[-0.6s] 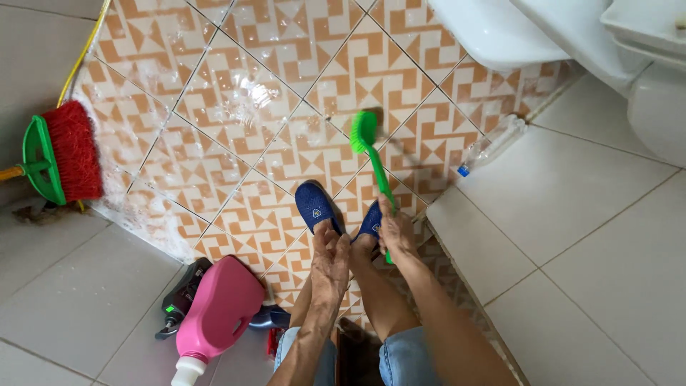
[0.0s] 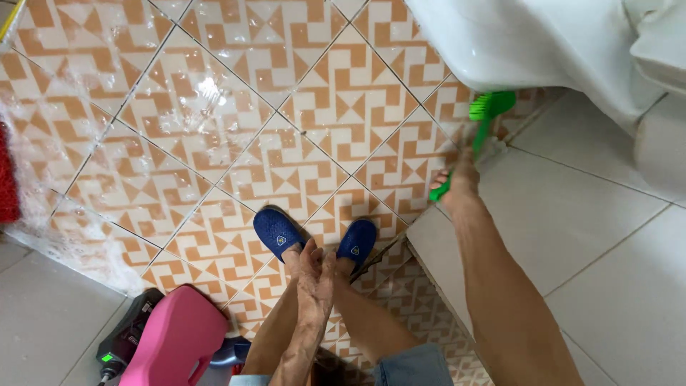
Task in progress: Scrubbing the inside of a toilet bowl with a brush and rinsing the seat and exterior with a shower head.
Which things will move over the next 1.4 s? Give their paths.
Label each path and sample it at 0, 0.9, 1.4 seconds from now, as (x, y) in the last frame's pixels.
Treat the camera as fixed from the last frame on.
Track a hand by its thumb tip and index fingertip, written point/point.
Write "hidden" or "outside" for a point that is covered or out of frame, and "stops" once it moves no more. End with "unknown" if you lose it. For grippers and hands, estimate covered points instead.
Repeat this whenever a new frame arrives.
green toilet brush: (477, 139) (401, 97) (364, 135)
left hand: (327, 252)/(309, 239) (288, 153)/(276, 146) (289, 144)/(280, 136)
right hand: (472, 152)/(451, 163) (408, 144)/(415, 170) (389, 188)/(404, 200)

